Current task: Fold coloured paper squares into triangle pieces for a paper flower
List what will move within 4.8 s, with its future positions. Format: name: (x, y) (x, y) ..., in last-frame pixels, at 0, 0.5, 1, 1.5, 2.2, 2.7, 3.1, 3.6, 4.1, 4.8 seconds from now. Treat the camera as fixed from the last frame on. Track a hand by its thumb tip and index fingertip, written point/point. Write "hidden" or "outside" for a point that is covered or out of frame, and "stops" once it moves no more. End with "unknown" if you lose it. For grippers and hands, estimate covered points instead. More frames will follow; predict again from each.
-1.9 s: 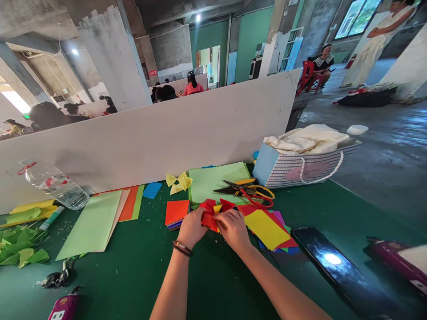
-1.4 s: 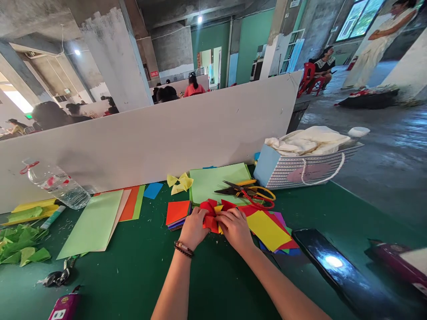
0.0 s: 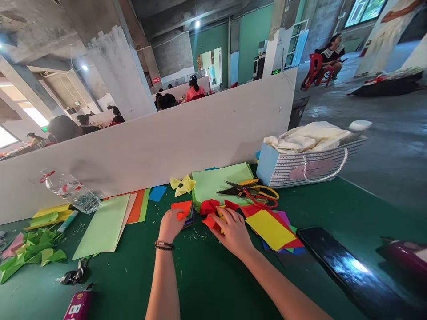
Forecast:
orange paper square: (182, 209) (183, 214) (224, 316) outside (225, 309) (226, 309) (227, 309) (227, 309) (227, 311) (228, 314)
left hand: (183, 217)/(184, 212) (178, 216)/(182, 215) outside outside outside/(226, 313) outside/(227, 313) outside/(228, 313) outside/(228, 315) outside outside/(224, 305)
right hand: (214, 224)/(211, 216) (221, 225)/(217, 220) (250, 319)/(233, 317) outside (225, 297)/(237, 304) (226, 296)/(237, 303) (227, 295)/(237, 303) (225, 295)/(237, 304) (224, 294)/(238, 304) (233, 304)/(234, 296)

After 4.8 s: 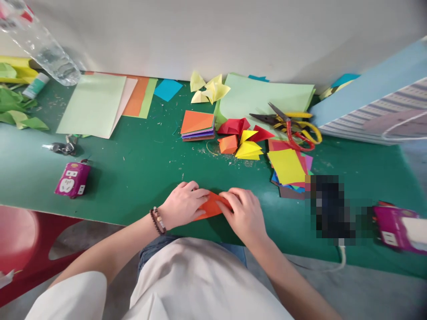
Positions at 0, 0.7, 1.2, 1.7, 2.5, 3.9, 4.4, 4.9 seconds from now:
orange paper square: (212, 205) (211, 205) (214, 204) (216, 199) (216, 198) (217, 193) stops
left hand: (206, 210)/(209, 200) (199, 210)/(206, 200) (199, 207)/(206, 201) (208, 216)/(209, 197) (212, 217)/(210, 195) (214, 212)/(213, 192) (216, 214)/(213, 193) (211, 211)/(214, 194)
right hand: (219, 201)/(220, 197) (208, 213)/(211, 219) (191, 222)/(196, 228) (221, 222)/(216, 221) (229, 194)/(227, 196) (227, 187)/(227, 193) (226, 196)/(226, 202) (224, 216)/(225, 223)

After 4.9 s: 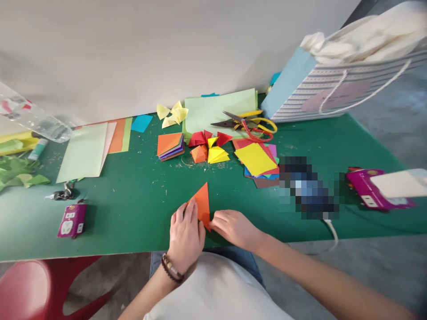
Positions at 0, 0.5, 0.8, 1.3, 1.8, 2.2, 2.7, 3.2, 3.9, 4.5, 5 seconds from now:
orange paper square: (202, 204) (202, 205) (202, 203) (203, 205) (203, 205) (202, 205) (204, 212) (204, 219) (200, 223) (199, 223) (202, 219)
left hand: (198, 221)/(198, 205) (198, 221)/(198, 205) (200, 221)/(198, 204) (201, 222)/(198, 204) (201, 222)/(198, 205) (201, 223)/(198, 206) (200, 226)/(199, 208) (216, 249)/(208, 216) (183, 219)/(173, 198) (188, 224)/(179, 201) (199, 235)/(198, 224)
right hand: (212, 223)/(216, 230) (209, 214)/(212, 219) (209, 224)/(211, 227) (210, 204)/(209, 208) (209, 181)/(207, 183) (212, 184)/(211, 186) (202, 218)/(205, 193) (208, 224)/(200, 197) (213, 217)/(209, 191) (212, 248)/(203, 224) (216, 233)/(214, 225)

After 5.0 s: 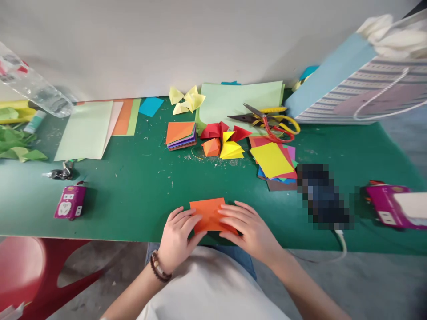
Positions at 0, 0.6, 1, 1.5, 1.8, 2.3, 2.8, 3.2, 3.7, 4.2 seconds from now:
orange paper square: (208, 214) (209, 209) (208, 209) (207, 208) (207, 208) (207, 209) (208, 208) (211, 207) stops
left hand: (204, 230)/(204, 220) (197, 216)/(200, 206) (198, 218)/(202, 213) (200, 217)/(205, 213) (200, 218)/(205, 213) (200, 219)/(205, 214) (198, 213)/(203, 211) (199, 216)/(203, 212) (207, 222)/(207, 219) (206, 219)/(206, 220)
right hand: (221, 230)/(220, 222) (216, 203)/(221, 205) (215, 200)/(222, 206) (215, 198)/(222, 205) (215, 199)/(221, 204) (214, 199)/(221, 204) (214, 199)/(221, 204) (220, 206)/(225, 193) (223, 196)/(221, 192) (221, 193)/(221, 195)

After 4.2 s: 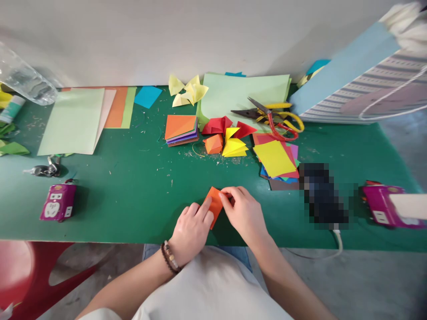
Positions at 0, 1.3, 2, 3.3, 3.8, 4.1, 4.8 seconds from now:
left hand: (206, 220)/(207, 220) (208, 218)/(208, 218) (212, 215)/(211, 203) (214, 213)/(213, 200) (213, 214)/(213, 198) (217, 217)/(213, 198) (217, 218)/(213, 198)
right hand: (223, 193)/(222, 194) (220, 189)/(222, 193) (216, 184)/(218, 188) (222, 205)/(223, 208) (224, 221)/(226, 225) (226, 214)/(227, 216) (222, 180)/(227, 183)

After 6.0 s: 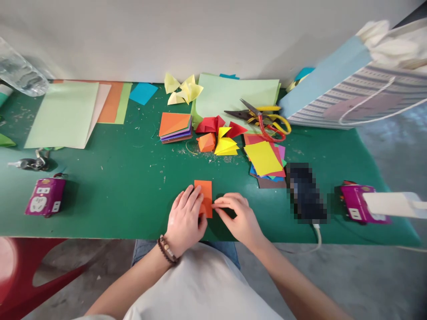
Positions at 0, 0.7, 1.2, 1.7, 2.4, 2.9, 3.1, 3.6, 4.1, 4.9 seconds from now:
left hand: (201, 214)/(205, 196) (201, 214)/(204, 195) (198, 213)/(200, 195) (200, 223)/(205, 201) (196, 209)/(195, 206) (190, 206)/(198, 200) (189, 204)/(195, 198) (186, 212)/(195, 204) (188, 212)/(196, 203) (190, 214)/(196, 204)
right hand: (218, 207)/(215, 204) (217, 184)/(216, 185) (216, 193)/(216, 182) (204, 206)/(209, 189) (227, 212)/(212, 206) (209, 190)/(212, 193) (210, 191)/(212, 192) (209, 190)/(210, 190) (209, 189)/(209, 187) (204, 191)/(208, 182)

